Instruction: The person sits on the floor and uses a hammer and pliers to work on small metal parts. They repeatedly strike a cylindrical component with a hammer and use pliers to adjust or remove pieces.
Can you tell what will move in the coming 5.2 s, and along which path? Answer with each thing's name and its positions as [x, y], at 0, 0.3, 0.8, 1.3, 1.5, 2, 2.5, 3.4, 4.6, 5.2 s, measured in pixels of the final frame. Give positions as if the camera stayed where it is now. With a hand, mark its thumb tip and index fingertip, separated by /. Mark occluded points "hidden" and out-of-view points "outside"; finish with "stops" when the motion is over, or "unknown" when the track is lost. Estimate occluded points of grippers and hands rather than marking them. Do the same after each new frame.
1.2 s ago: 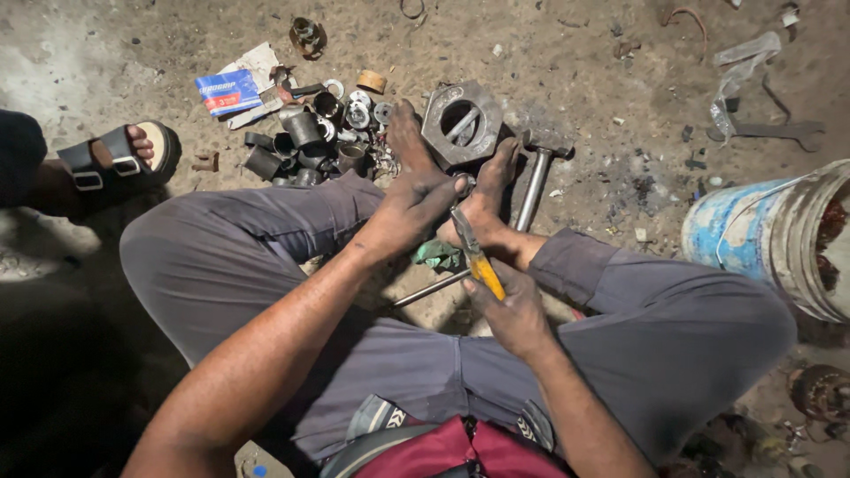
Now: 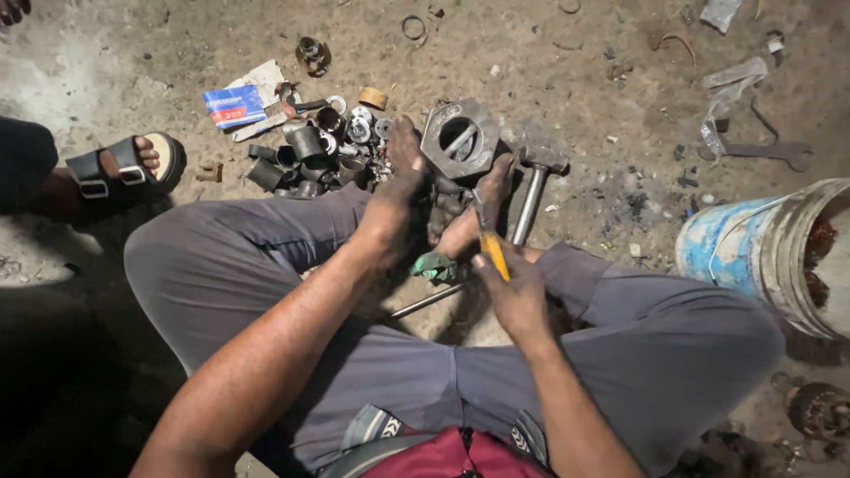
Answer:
yellow-handled pliers: [490, 243] [500, 232] [511, 193] stops
left hand: [421, 160]/[449, 186] [428, 185]/[471, 179] [457, 206]/[478, 205] [475, 249]/[496, 246] [480, 252]/[496, 237] [471, 245]/[471, 232] [472, 248]/[485, 235] [478, 244]/[483, 238] [466, 249]/[472, 238] [451, 206]/[435, 166]
right hand: [478, 256]/[483, 248] [496, 252]/[491, 245] [514, 240]/[513, 234] [482, 257]/[469, 235] [480, 262]/[477, 247] [482, 253]/[485, 236] [488, 252]/[493, 236] [491, 250]/[498, 239] [488, 243]/[487, 243] [524, 249]/[522, 233]

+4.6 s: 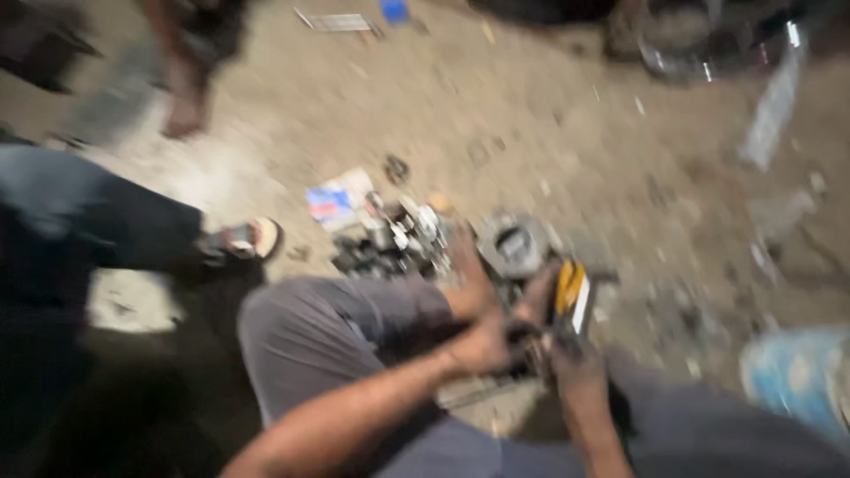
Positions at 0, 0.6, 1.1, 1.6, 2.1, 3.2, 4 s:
small round dark metal component: [515, 296] [515, 296] [515, 296] [515, 296] [515, 296] [511, 275] [531, 330]
left hand: [528, 343]/[534, 333] [517, 300]/[505, 264] [519, 292]/[563, 313] [524, 306]/[555, 317] [485, 271]/[483, 242] [529, 295]/[528, 270] [543, 319]/[561, 307]
right hand: [549, 341]/[548, 341] [586, 351]/[585, 335] [551, 345]/[559, 333] [563, 342]/[568, 331] [645, 313]/[656, 306] [691, 342]/[694, 339] [569, 344]/[579, 322]

